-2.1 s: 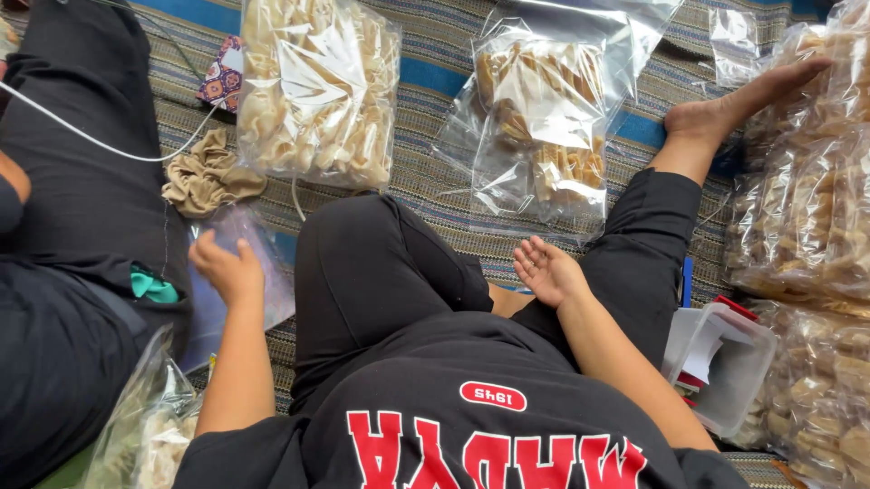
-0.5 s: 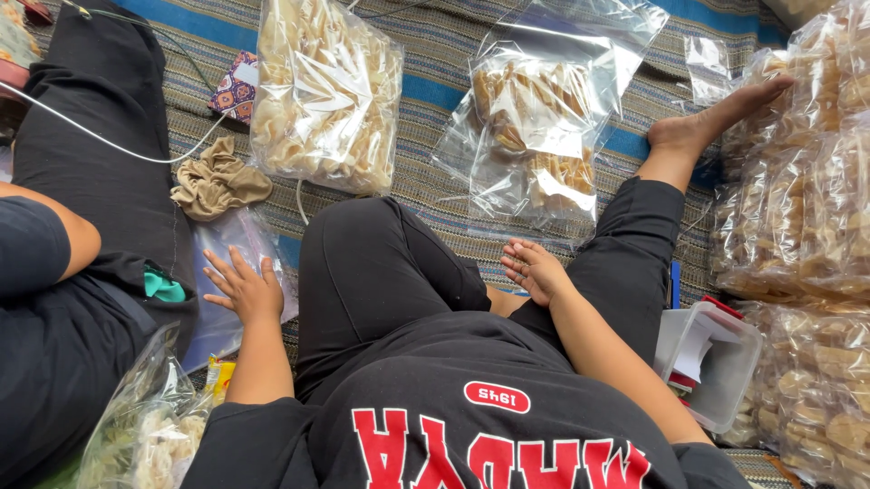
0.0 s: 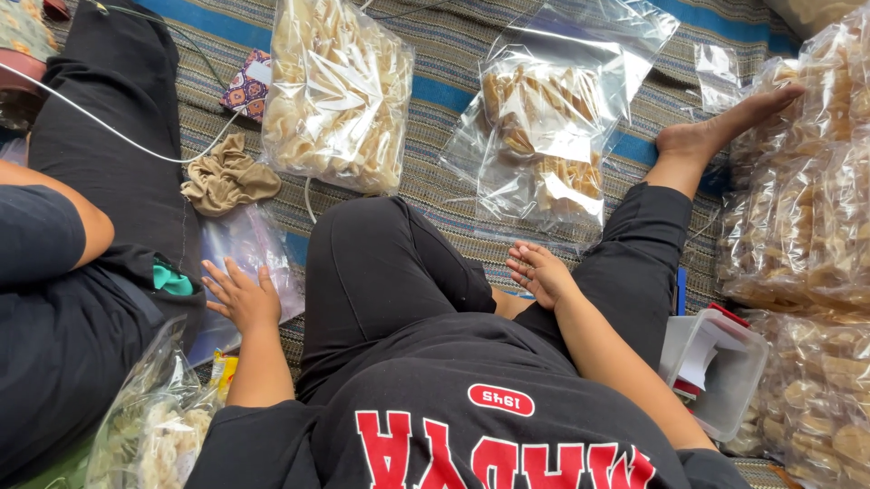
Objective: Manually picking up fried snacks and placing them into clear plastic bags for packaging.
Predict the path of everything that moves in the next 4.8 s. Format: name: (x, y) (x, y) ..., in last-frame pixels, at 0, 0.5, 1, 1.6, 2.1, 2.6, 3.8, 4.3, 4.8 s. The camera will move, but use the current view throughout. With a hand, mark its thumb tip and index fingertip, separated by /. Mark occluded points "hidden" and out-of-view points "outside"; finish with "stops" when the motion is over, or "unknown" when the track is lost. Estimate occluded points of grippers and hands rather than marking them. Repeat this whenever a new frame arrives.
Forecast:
small clear packet of curly ring-shaped fried snacks: hidden hidden hidden (60, 143) (279, 277) (278, 233) (514, 238) (509, 234) (547, 202)
left hand: (263, 268)/(224, 258) (265, 270)/(227, 258) (290, 277)/(261, 260) (245, 265)/(232, 255) (287, 267)/(277, 262) (292, 212)/(278, 209) (479, 210)/(474, 202) (463, 196)/(461, 204) (476, 211)/(474, 216)
right hand: (522, 247)/(518, 242) (521, 245)/(518, 241) (522, 247)/(519, 242) (521, 246)/(518, 241) (522, 245)/(519, 240) (520, 247)/(518, 242) (547, 236)/(552, 222) (567, 224)/(562, 224) (537, 244)/(526, 228)

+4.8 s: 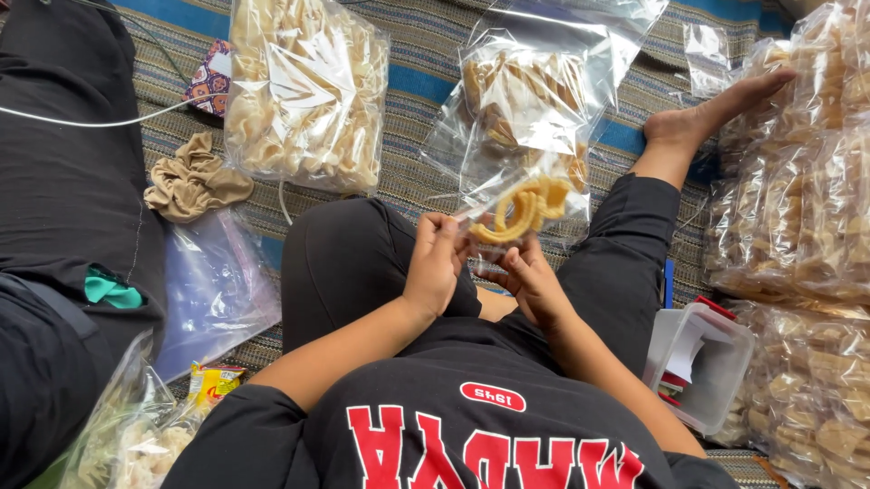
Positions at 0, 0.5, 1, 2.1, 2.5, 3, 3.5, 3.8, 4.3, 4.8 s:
small clear packet of curly ring-shaped fried snacks: (519, 211) (562, 225) (497, 267) (442, 243) (445, 246) (492, 283) (480, 287) (480, 303) (478, 305) (463, 283)
left hand: (448, 216)/(447, 221) (468, 255)/(455, 266) (478, 274)/(471, 207) (437, 230)/(440, 204) (449, 239)/(447, 210) (509, 313)/(511, 245) (472, 308)/(492, 238) (478, 323)/(492, 262) (485, 327)/(493, 284) (478, 303)/(487, 254)
right hand: (513, 249)/(504, 230) (541, 279)/(541, 243) (513, 328)/(524, 258) (531, 278)/(522, 262) (511, 281)/(508, 260) (484, 323)/(508, 258) (524, 304)/(540, 243) (505, 286)/(507, 282) (525, 270)/(520, 270) (530, 282)/(535, 269)

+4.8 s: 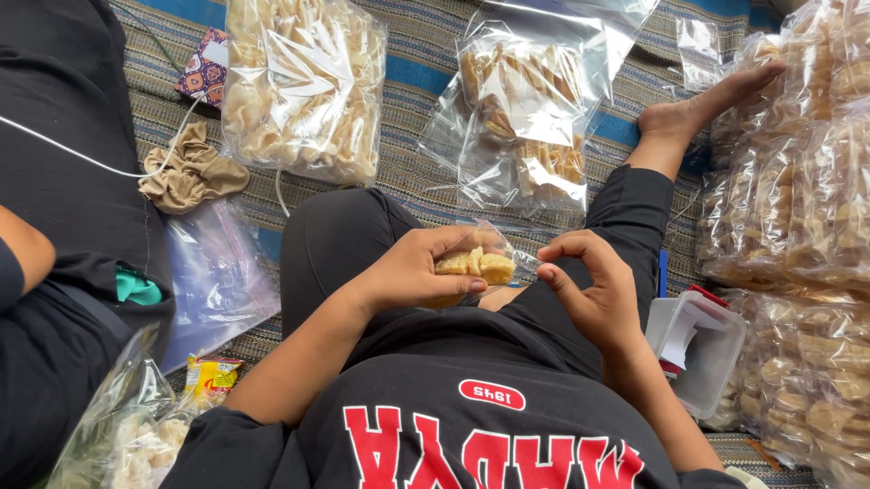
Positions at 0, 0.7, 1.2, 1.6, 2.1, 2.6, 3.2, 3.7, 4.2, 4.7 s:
small clear packet of curly ring-shaped fried snacks: (476, 264) (450, 219) (450, 219) (445, 213) (455, 217) (532, 217) (503, 207) (500, 207) (504, 213) (471, 227)
left hand: (486, 287)/(495, 239) (438, 202)/(446, 185) (451, 218)/(443, 185) (450, 211)/(441, 181) (463, 219)/(451, 189) (479, 248)/(485, 214) (497, 274)/(494, 230) (485, 291)/(493, 226) (472, 311)/(495, 244) (478, 257)/(487, 221)
right hand: (538, 267)/(542, 254) (520, 258)/(523, 230) (510, 261)/(504, 265) (520, 257)/(510, 259) (524, 267)/(511, 253) (521, 261)/(524, 228) (552, 258)/(519, 244) (532, 288)/(535, 289) (544, 297)/(546, 305) (523, 307)/(529, 308)

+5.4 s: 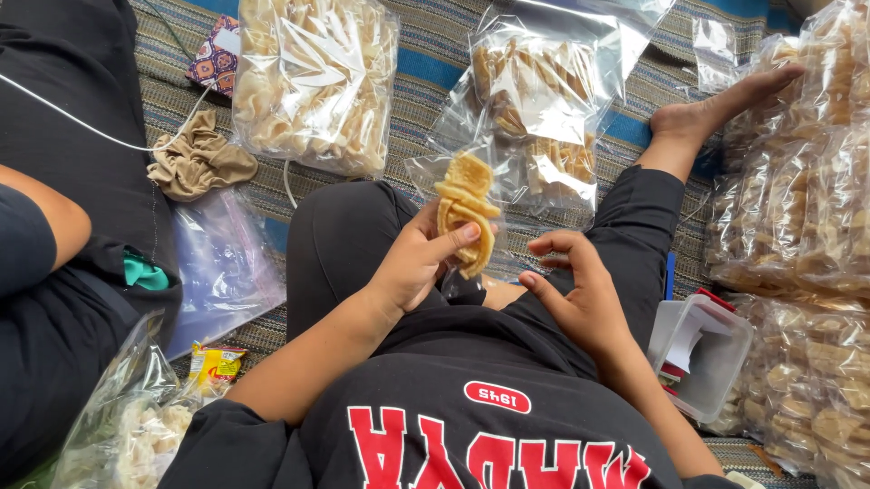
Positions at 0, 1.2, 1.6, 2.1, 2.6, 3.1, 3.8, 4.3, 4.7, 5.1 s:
small clear packet of curly ring-shaped fried snacks: (465, 212) (446, 196) (521, 201) (527, 235) (514, 167) stops
large clear bag partly filled with golden snack packets: (534, 120) (534, 120) (534, 120) (534, 120) (526, 103) (524, 105) (523, 111) (525, 116) (525, 115) (527, 123)
left hand: (476, 229)/(472, 204) (448, 196)/(445, 189) (478, 205)/(455, 188) (484, 216)/(512, 191) (481, 212)/(473, 186) (456, 201)/(457, 186) (463, 174)/(459, 185) (458, 179)/(458, 188) (453, 173)/(449, 181) (411, 124)/(404, 112)
right hand: (518, 276)/(528, 248) (471, 276)/(469, 239) (537, 243)/(553, 211) (546, 247)/(560, 239) (505, 197)/(522, 204) (516, 188)/(526, 195) (501, 193)/(501, 179) (491, 183)/(502, 155) (493, 181)/(498, 154) (507, 215)/(509, 204)

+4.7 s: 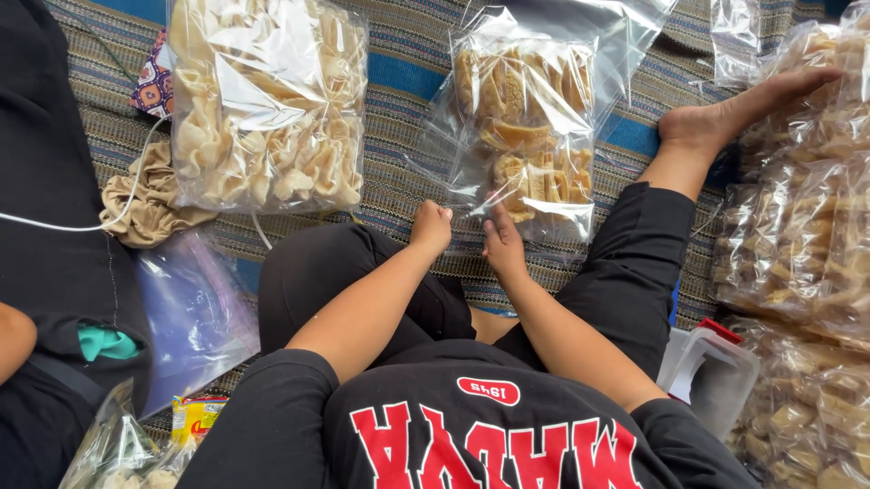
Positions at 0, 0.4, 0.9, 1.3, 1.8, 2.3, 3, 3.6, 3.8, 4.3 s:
small clear packet of thick folded fried snacks: hidden hidden hidden hidden outside outside (464, 207) (497, 364) (500, 436) (505, 478)
left hand: (447, 210)/(443, 217) (396, 186)/(387, 171) (184, 268)/(170, 263) (191, 265)/(182, 257) (101, 290)/(176, 252) (280, 255)/(283, 241) (453, 239)/(453, 221) (468, 354)/(475, 277) (487, 403)/(501, 321) (510, 429)/(518, 352)
right hand: (491, 223)/(496, 193) (506, 264)/(508, 248) (522, 264)/(511, 260) (507, 271)/(504, 264) (505, 273)/(502, 265) (506, 272)/(504, 265) (508, 270)/(504, 264) (578, 304)/(546, 266) (563, 322)/(560, 306) (548, 380)/(549, 334)

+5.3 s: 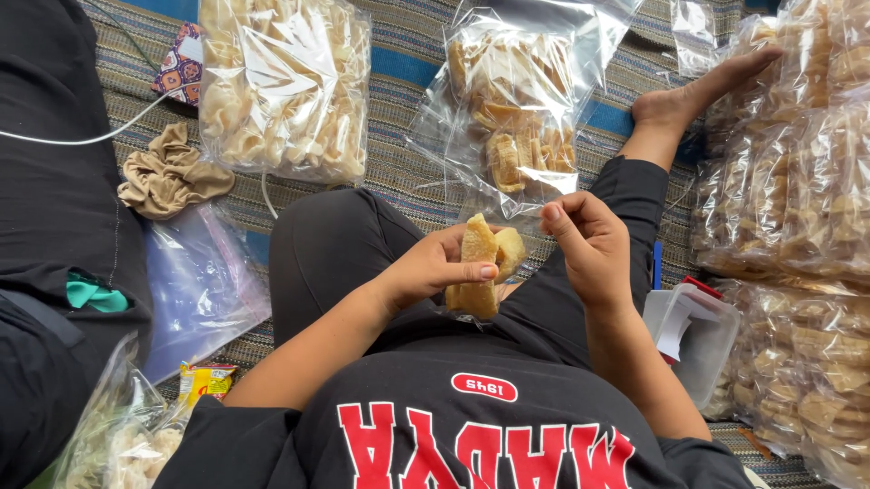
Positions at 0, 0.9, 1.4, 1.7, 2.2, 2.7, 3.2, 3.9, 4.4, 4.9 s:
small clear packet of thick folded fried snacks: (483, 264) (435, 216) (472, 193) (480, 189) (447, 214) (447, 224) (456, 226) (528, 224) (487, 162) (491, 131)
large clear bag partly filled with golden snack packets: (513, 118) (513, 118) (513, 118) (513, 118) (513, 118) (513, 118) (513, 118) (506, 106) (504, 97) (508, 98)
left hand: (495, 271)/(505, 230) (440, 205)/(440, 180) (474, 272)/(446, 182) (469, 269)/(452, 173) (440, 213)/(432, 178) (455, 221)/(442, 188) (441, 206)/(441, 178) (470, 221)/(484, 185) (475, 193)/(478, 177) (453, 195)/(455, 187)
right hand: (549, 205)/(545, 214) (497, 255)/(496, 252) (534, 239)/(534, 243) (536, 242)/(538, 246) (520, 255)/(523, 245) (481, 266)/(489, 230) (481, 261)/(496, 217) (549, 256)/(556, 237) (481, 198)/(502, 207) (494, 184)/(505, 196)

